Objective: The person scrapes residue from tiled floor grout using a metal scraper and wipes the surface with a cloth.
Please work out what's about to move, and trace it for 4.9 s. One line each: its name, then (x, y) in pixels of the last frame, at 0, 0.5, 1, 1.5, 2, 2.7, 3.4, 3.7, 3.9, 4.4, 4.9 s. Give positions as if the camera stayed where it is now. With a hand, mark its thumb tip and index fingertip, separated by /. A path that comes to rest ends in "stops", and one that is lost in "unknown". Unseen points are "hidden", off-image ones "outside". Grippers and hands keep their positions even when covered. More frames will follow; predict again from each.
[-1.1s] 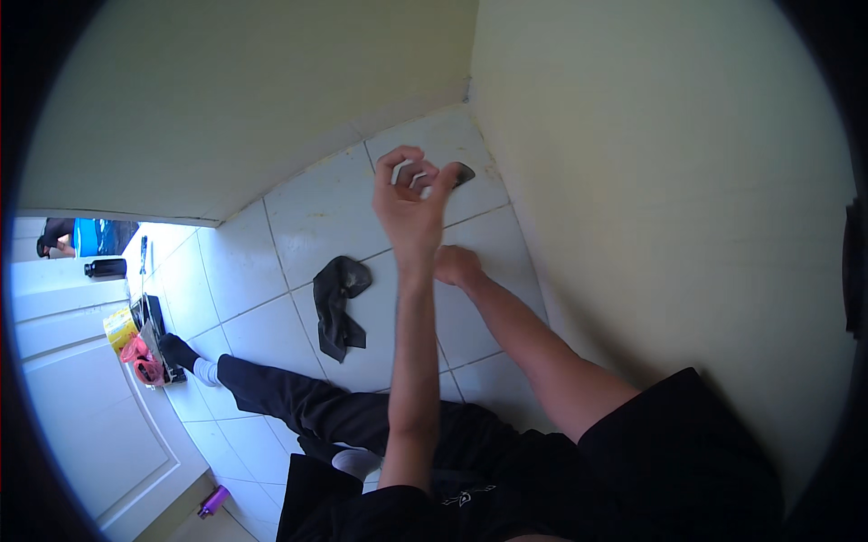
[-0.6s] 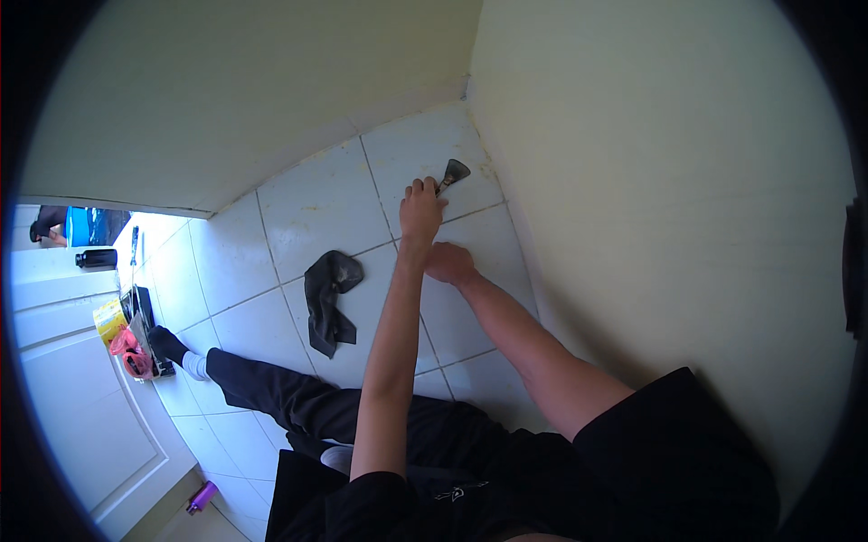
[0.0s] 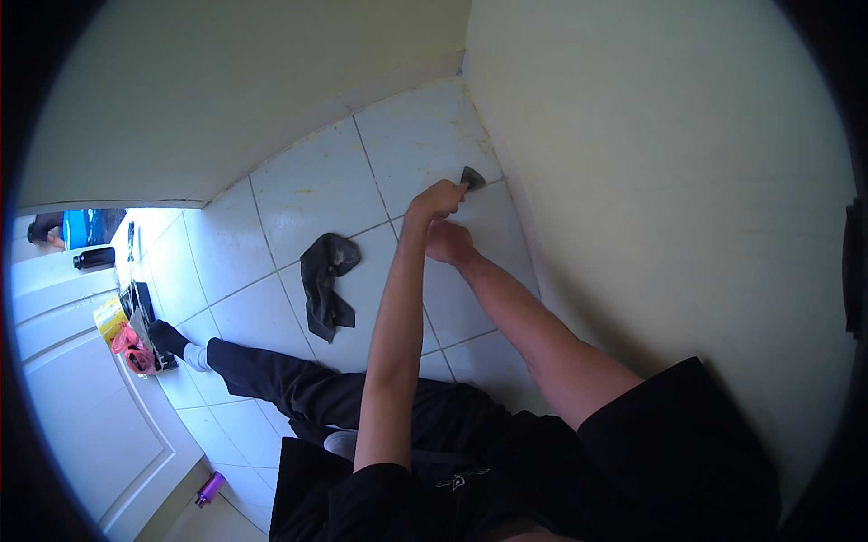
metal scraper: (464, 186) (481, 158) (472, 178) (479, 184) (483, 178) (482, 183) (469, 178) (478, 178) (471, 180) (484, 184) (479, 179)
left hand: (465, 185)/(459, 203) (484, 158)/(482, 176) (481, 180)/(481, 185) (481, 186)/(483, 196) (481, 177)/(485, 193) (484, 181)/(486, 198) (475, 175)/(486, 188) (478, 174)/(492, 187) (473, 179)/(488, 188) (482, 178)/(491, 194) (480, 186)/(481, 198)

